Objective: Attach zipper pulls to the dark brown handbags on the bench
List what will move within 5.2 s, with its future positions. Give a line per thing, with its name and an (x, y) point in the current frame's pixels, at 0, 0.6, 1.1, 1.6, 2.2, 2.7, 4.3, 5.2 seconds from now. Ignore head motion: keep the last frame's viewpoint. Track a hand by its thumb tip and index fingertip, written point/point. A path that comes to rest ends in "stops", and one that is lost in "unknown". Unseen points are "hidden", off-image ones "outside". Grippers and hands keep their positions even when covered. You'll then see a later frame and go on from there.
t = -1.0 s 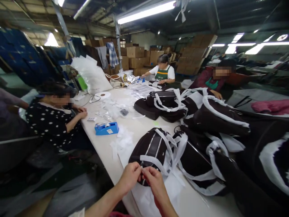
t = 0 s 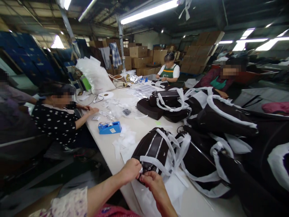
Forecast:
dark brown handbag with white-wrapped handles: (154, 154) (152, 155) (151, 156) (152, 159) (152, 160) (151, 158) (149, 159) (149, 160)
left hand: (140, 167)/(139, 172) (132, 169)/(133, 165) (133, 178)/(130, 159) (149, 179)/(149, 177) (149, 181)/(146, 180) (140, 183)/(143, 178) (132, 179)/(133, 180) (134, 175)/(133, 175)

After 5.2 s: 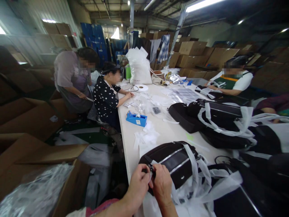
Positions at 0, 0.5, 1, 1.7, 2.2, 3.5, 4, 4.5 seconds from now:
dark brown handbag with white-wrapped handles: (168, 168) (168, 166) (169, 166) (169, 166) (169, 166) (167, 164) (169, 165) (167, 160)
left hand: (152, 174)/(149, 172) (151, 168)/(150, 169) (151, 168)/(152, 175) (145, 169)/(150, 158) (144, 173)/(148, 164) (145, 174)/(144, 177) (146, 168)/(142, 174) (179, 187)/(183, 190)
right hand: (152, 169)/(152, 168) (149, 170)/(155, 163) (151, 168)/(154, 161) (152, 171)/(149, 155) (149, 168)/(145, 168) (180, 198)/(178, 191) unknown

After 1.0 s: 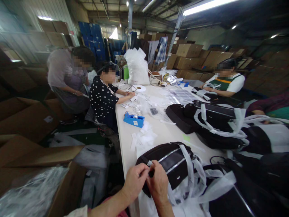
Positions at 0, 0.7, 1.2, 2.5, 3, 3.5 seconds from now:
dark brown handbag with white-wrapped handles: (166, 168) (166, 167) (165, 167) (164, 165) (166, 167) (164, 161)
left hand: (147, 170)/(149, 177) (142, 170)/(147, 160) (141, 175)/(145, 165) (141, 176)/(140, 178) (143, 169)/(139, 176) (176, 188)/(179, 191)
right hand: (147, 170)/(151, 162) (149, 173)/(146, 156) (146, 169)/(142, 170) (176, 199)/(174, 192) unknown

